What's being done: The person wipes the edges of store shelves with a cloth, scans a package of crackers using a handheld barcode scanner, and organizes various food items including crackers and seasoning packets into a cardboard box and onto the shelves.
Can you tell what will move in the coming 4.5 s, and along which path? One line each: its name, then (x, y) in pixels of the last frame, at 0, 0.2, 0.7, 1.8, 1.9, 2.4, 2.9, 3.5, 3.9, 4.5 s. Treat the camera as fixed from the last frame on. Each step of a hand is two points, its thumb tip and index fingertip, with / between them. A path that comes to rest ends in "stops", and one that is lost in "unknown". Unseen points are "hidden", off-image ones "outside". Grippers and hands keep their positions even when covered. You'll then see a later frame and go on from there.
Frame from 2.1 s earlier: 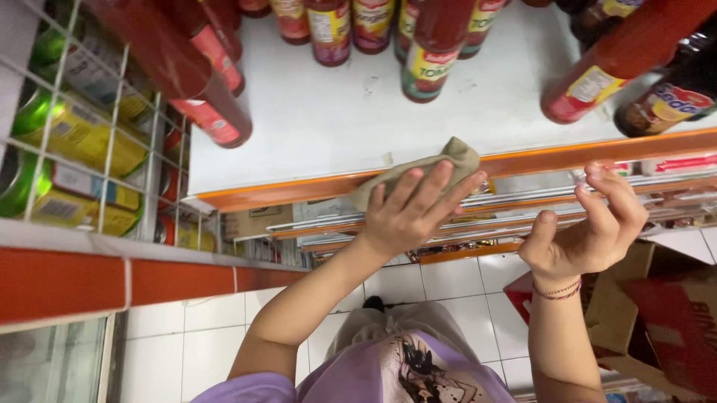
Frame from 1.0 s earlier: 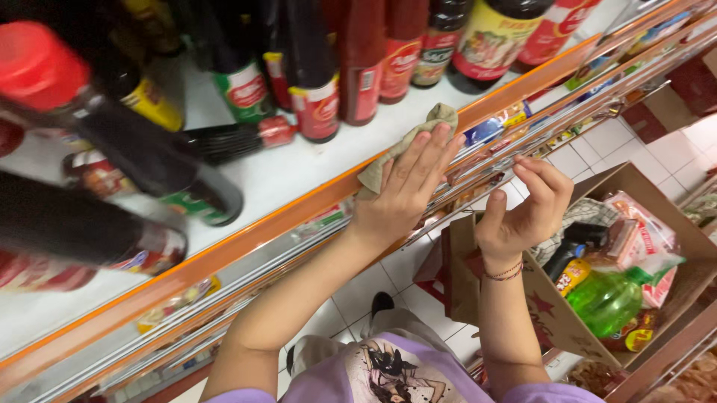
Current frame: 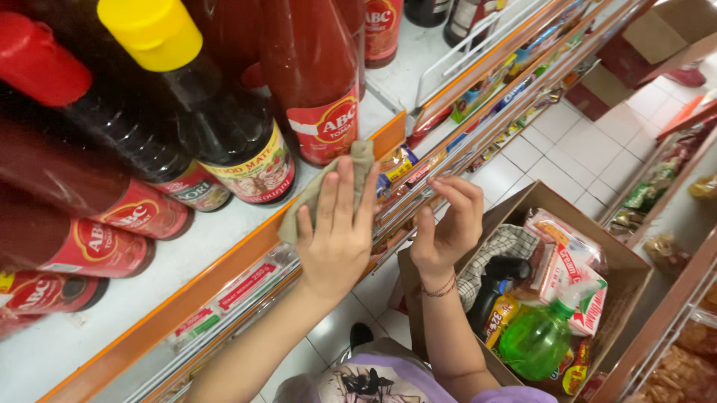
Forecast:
olive green cloth: (325, 190) (371, 147) (214, 263) (339, 154) (349, 141) (326, 177) (280, 176) (267, 187) (279, 216) (191, 248)
left hand: (370, 202)/(369, 164) (399, 165)/(407, 119) (264, 252)/(263, 230) (385, 166)/(358, 127) (388, 149)/(371, 107) (301, 215)/(283, 174) (312, 195)/(302, 150) (291, 214)/(284, 177) (342, 175)/(324, 138) (215, 276)/(195, 239)
right hand: (425, 202)/(436, 183) (426, 199)/(437, 180) (329, 194)/(337, 162) (391, 160)/(411, 155) (397, 157)/(418, 147) (361, 192)/(375, 173) (339, 169)/(340, 152) (364, 155)/(363, 144) (370, 156)/(376, 140) (298, 215)/(307, 201)

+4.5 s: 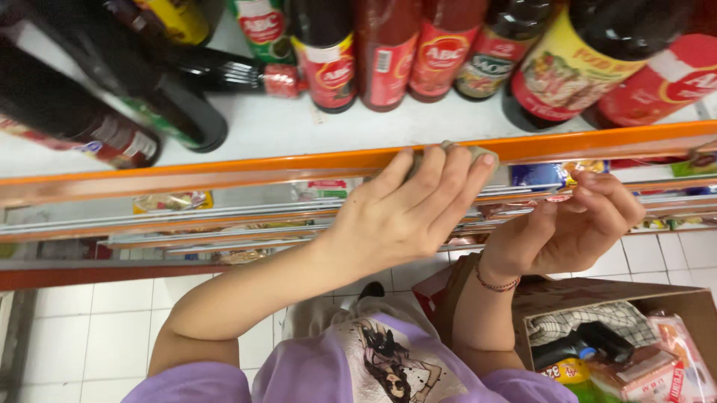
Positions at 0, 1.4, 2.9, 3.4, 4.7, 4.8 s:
olive green cloth: (454, 157) outside (126, 231) (121, 235) (415, 218) (438, 217)
left hand: (445, 193)/(472, 152) outside (163, 231)/(111, 221) (137, 241)/(109, 224) (415, 233)/(439, 222) (437, 232)/(462, 223)
right hand: (555, 196)/(579, 191) (52, 210)/(22, 213) (189, 242)/(170, 232) (211, 243)/(192, 234) (479, 248)/(482, 233) (510, 250)/(516, 236)

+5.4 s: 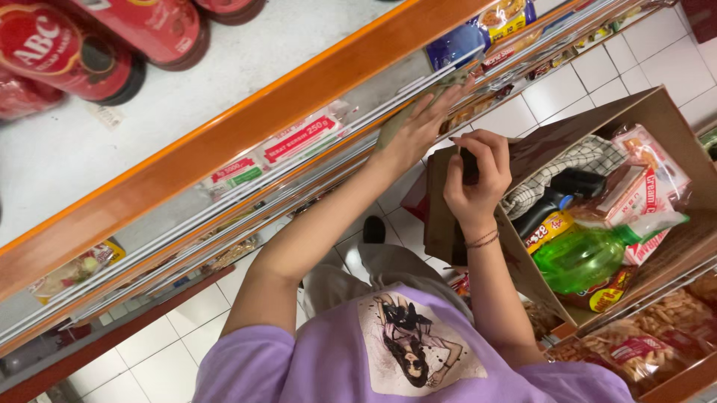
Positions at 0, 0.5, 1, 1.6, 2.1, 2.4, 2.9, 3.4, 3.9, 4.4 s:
olive green cloth: (417, 106) (395, 108) (442, 75) (366, 136) (282, 185) (274, 195) (301, 194) (375, 159) (457, 117) (389, 167)
left hand: (428, 117)/(458, 85) (417, 131)/(442, 103) (455, 100)/(475, 62) (376, 147)/(395, 117) (298, 202)/(319, 178) (279, 209)/(288, 183) (306, 198)/(301, 180) (390, 173)/(383, 143) (477, 135)/(474, 102) (383, 182)/(384, 154)
right hand: (459, 156)/(460, 142) (486, 146)/(491, 134) (482, 144)/(486, 131) (453, 138)/(453, 123) (392, 148)/(382, 126) (387, 156)/(381, 137) (387, 167)/(379, 154) (426, 172)/(419, 154) (482, 183)/(484, 167) (450, 184)/(450, 168)

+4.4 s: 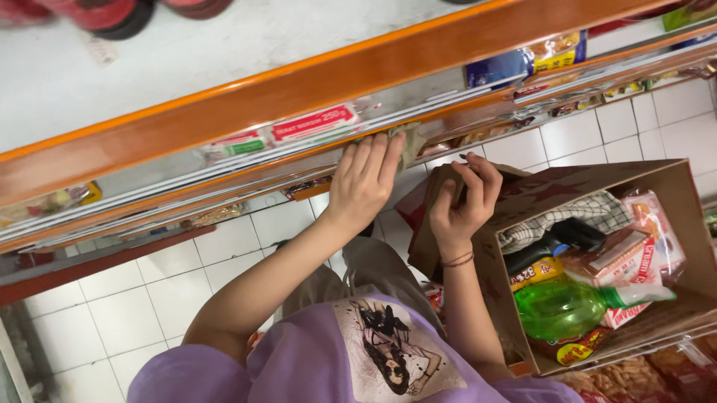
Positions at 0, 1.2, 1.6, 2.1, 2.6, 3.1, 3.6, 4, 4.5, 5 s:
olive green cloth: (398, 146) outside outside outside outside outside outside (323, 257) (600, 315) (567, 302)
left hand: (387, 160)/(396, 130) (2, 230)/outside outside (60, 211)/(9, 186) (55, 224)/(33, 197) (14, 231)/outside (38, 258)/(28, 213) (313, 263)/(306, 210) (498, 253)/(509, 225) (490, 230)/(505, 220)
right hand: (452, 180)/(457, 164) (123, 209)/(83, 198) (85, 226)/(45, 219) (59, 231)/(14, 210) (76, 215)/(42, 181) (75, 209)/(35, 177) (66, 237)/(34, 180) (338, 250)/(356, 223) (565, 297)/(601, 296) (526, 299)/(555, 284)

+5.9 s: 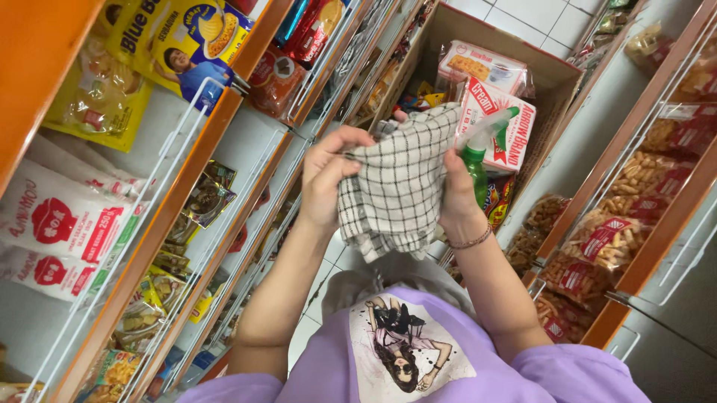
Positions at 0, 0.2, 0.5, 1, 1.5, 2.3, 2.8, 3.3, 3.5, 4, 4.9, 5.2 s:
black and white checkered cloth: (394, 185) (390, 156) (363, 168) outside (115, 113) (51, 204) outside (114, 156) (174, 99) (68, 207) outside outside
left hand: (354, 164)/(370, 141) (321, 149)/(302, 122) (372, 221)/(308, 137) (100, 205)/(73, 196) (150, 145)/(130, 124) (82, 232)/(61, 209) (25, 245)/outside (107, 150)/(72, 111) (156, 96)/(123, 52) (45, 232)/outside outside outside
right hand: (450, 155)/(412, 121) (425, 141)/(421, 122) (388, 153)/(363, 143) (253, 123)/(244, 86) (216, 64)/(198, 40) (141, 90)/(88, 64) (132, 133)/(110, 118) (206, 66)/(202, 77) (228, 61)/(221, 66) (105, 138)/(91, 135) outside outside

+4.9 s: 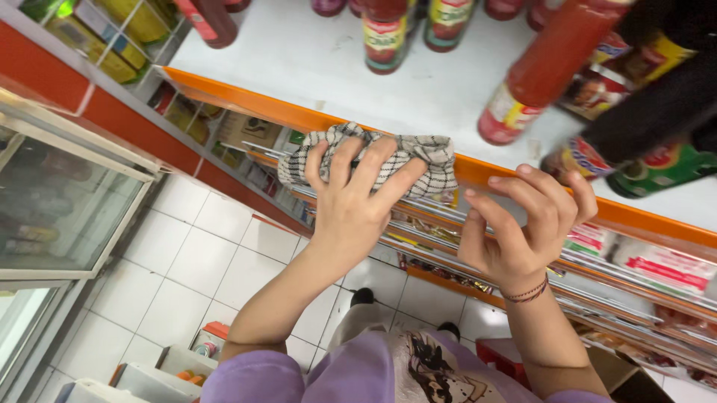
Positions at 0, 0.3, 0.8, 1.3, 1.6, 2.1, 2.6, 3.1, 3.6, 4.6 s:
black and white checkered cloth: (370, 160) (271, 132) (291, 144) (115, 102) hidden outside hidden hidden hidden hidden
left hand: (386, 187)/(418, 163) (293, 161)/(308, 131) (313, 175)/(310, 149) (148, 129)/(83, 77) unknown
right hand: (485, 201)/(470, 201) (368, 169)/(358, 142) (319, 155)/(327, 127) (311, 163)/(293, 111) (438, 6)/outside unknown

